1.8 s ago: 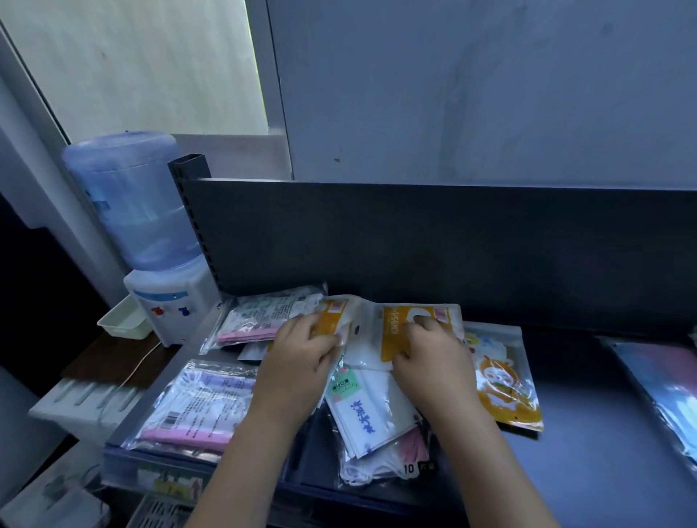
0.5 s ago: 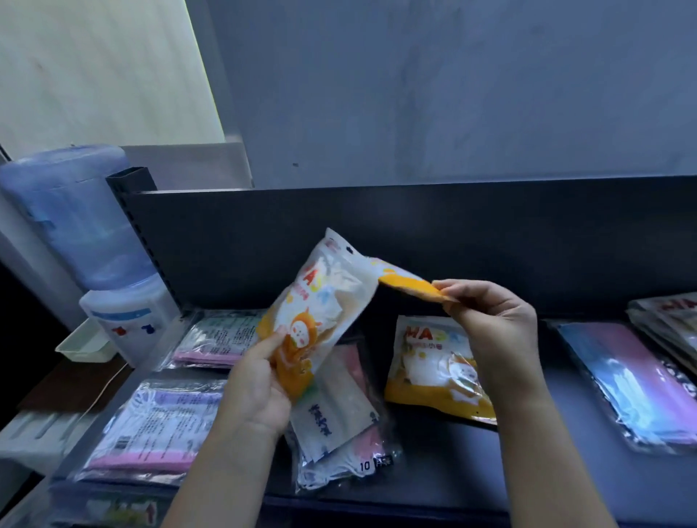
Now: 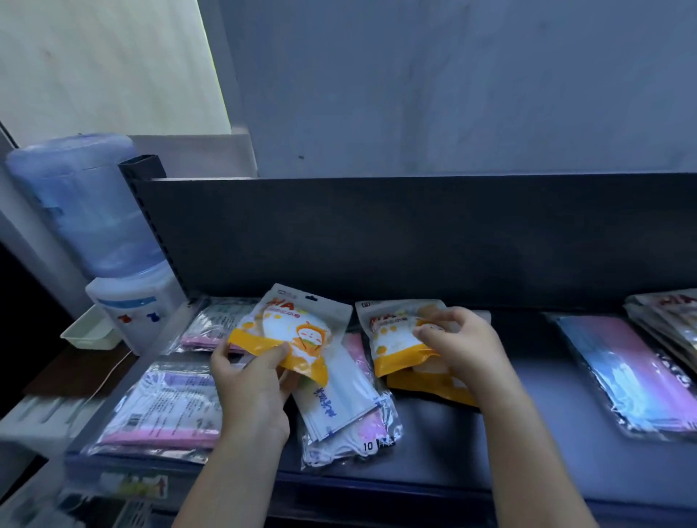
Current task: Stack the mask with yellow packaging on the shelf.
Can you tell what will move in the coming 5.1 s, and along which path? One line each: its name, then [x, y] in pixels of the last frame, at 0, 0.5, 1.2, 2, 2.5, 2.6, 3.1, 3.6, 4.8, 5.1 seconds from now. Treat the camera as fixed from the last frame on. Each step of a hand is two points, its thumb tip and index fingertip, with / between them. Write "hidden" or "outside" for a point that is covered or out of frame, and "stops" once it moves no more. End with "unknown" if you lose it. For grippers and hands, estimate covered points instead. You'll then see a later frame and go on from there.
yellow cartoon mask pack: [292, 330] [313, 340] [331, 312] [497, 263] [612, 256] [628, 262] [662, 280] outside outside outside
yellow cartoon mask pack: [401, 333] [401, 326] [432, 289] [649, 258] outside outside outside outside hidden hidden
left hand: [289, 346]/[241, 328] [282, 357]/[272, 354] [304, 359]/[298, 328] [494, 307]/[488, 278] [637, 306]/[621, 274] [653, 312]/[638, 280] outside/[680, 297] outside outside outside
right hand: [419, 334]/[423, 317] [417, 354]/[436, 330] [462, 320]/[463, 303] outside/[687, 277] outside outside outside outside outside outside

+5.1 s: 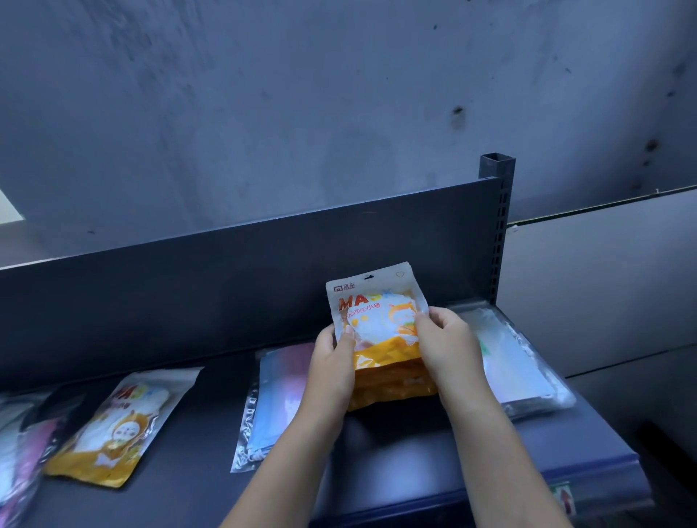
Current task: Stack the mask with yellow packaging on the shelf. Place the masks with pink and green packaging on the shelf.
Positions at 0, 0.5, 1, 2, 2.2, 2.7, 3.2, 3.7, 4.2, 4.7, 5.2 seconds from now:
yellow cartoon mask pack: [379, 318] [378, 317] [361, 309] stops
left hand: [346, 326]/[353, 324] [335, 327]/[349, 323] [317, 329]/[301, 305] [183, 366]/[175, 337] [108, 369]/[107, 344] outside outside outside outside outside outside
right hand: [425, 314]/[415, 318] [419, 314]/[435, 299] [372, 318]/[383, 293] [196, 359]/[224, 322] [125, 365]/[162, 334] outside/[16, 392] outside outside outside outside outside

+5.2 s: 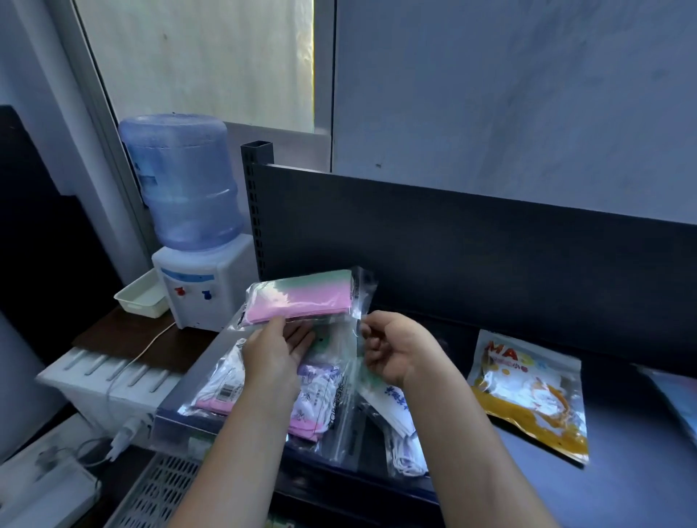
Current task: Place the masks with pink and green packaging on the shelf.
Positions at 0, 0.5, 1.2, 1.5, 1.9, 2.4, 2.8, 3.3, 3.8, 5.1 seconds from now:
pink and green mask pack: [302, 296] [305, 280] [431, 296] [469, 338] [572, 417] [679, 448] outside outside outside outside
pale green face mask pack: [338, 343] [396, 310] [514, 342] [571, 349] [665, 333] outside outside outside outside outside
left hand: [288, 321]/[291, 318] [303, 309]/[301, 302] [373, 294]/[397, 292] [428, 338]/[422, 334] [513, 413]/[500, 398] [645, 457]/[626, 423] outside/[695, 440] outside outside outside
right hand: [361, 326]/[365, 327] [427, 302]/[419, 297] [543, 341]/[542, 333] [596, 361]/[602, 354] outside outside outside outside outside outside

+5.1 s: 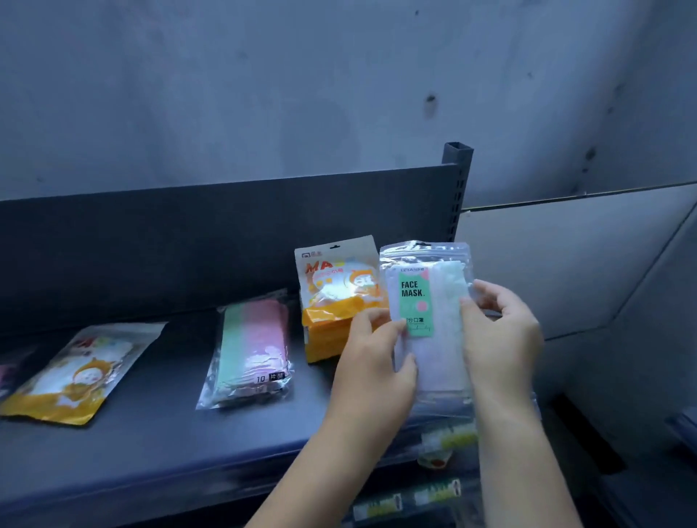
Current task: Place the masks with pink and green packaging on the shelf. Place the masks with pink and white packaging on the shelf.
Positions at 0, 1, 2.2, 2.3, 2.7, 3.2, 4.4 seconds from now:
pale green face mask pack: [430, 321] [434, 304] [445, 322] stops
left hand: [408, 354]/[411, 320] [442, 332]/[435, 328] [335, 292]/[305, 264] [301, 295]/[269, 268] [134, 334]/[106, 300] [7, 389]/outside outside
right hand: [469, 299]/[474, 281] [447, 314]/[447, 311] [363, 281]/[368, 243] [330, 286]/[338, 247] [182, 320]/[202, 276] [41, 367]/[78, 319] outside

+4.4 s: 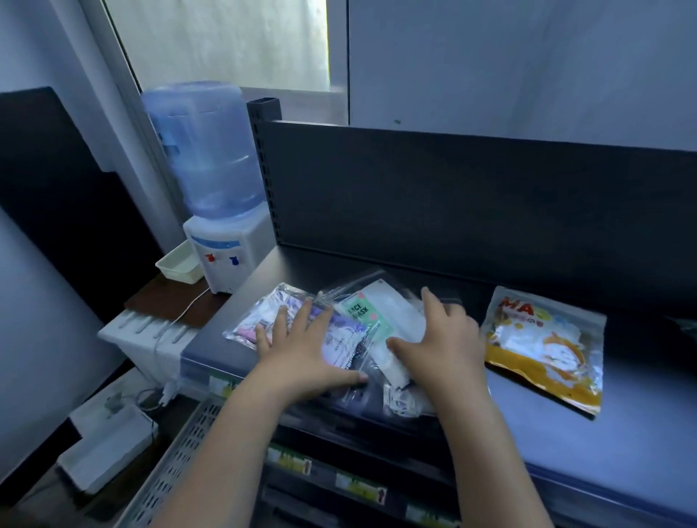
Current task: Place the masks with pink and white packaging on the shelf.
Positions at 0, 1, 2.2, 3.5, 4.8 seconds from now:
pink and purple mask pack: [296, 327] [340, 274] [614, 350] outside outside
white face mask pack with blue characters: [381, 324] [460, 288] outside outside outside
left hand: [368, 375]/[329, 304] [276, 233]/[307, 239] [556, 312]/[557, 300] outside outside
right hand: [392, 334]/[426, 286] [476, 311]/[476, 306] outside outside outside

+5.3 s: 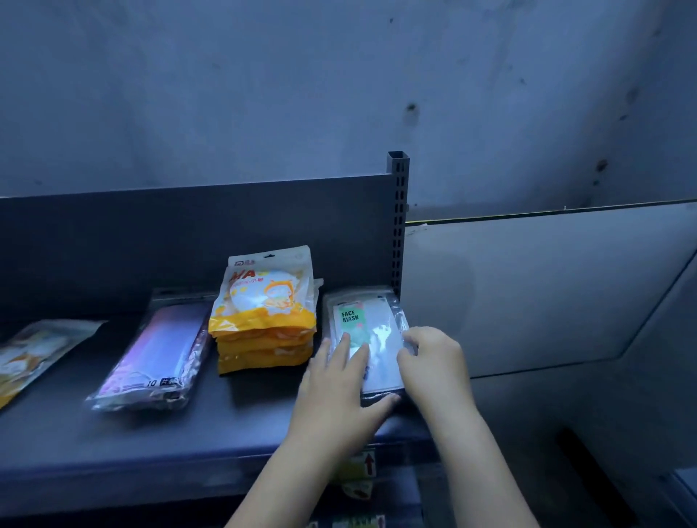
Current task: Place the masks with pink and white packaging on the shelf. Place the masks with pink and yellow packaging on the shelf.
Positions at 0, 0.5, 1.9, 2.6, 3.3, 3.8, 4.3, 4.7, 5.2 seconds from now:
yellow cartoon mask pack: [35, 354] [35, 354] [35, 354] [35, 354] [35, 354] [35, 354] [35, 354] [17, 367] [19, 358]
white face mask pack with blue characters: [365, 337] [357, 331] [386, 333] [386, 333] hidden hidden hidden hidden hidden
left hand: [398, 390]/[367, 340] [368, 380]/[354, 346] [88, 342]/[82, 300] [24, 340]/[22, 307] outside outside outside outside outside
right hand: [415, 360]/[414, 365] [386, 354]/[386, 358] [106, 339]/[156, 297] [53, 330]/[100, 296] outside/[14, 349] outside outside outside/[2, 331] outside

